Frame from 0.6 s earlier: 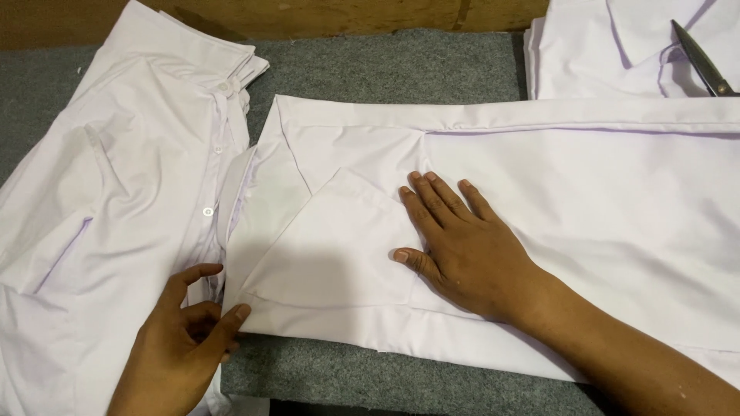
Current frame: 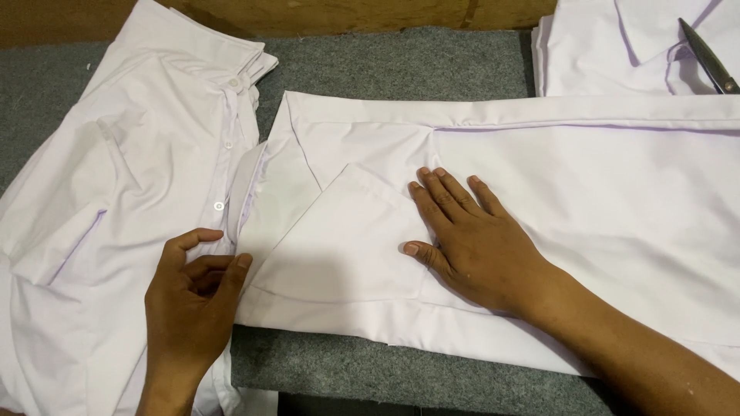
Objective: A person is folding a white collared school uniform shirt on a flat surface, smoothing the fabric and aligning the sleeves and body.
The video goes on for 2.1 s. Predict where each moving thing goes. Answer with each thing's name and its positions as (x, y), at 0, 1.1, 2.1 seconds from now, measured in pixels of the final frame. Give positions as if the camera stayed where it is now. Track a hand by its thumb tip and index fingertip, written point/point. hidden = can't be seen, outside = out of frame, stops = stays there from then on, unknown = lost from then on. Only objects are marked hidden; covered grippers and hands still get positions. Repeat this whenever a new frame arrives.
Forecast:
partly folded white shirt: (509, 229) (491, 233) (504, 197)
left hand: (244, 260)/(221, 241) (259, 275)/(236, 228) (262, 148)/(270, 111)
right hand: (407, 249)/(414, 185) (545, 150)/(539, 113) outside

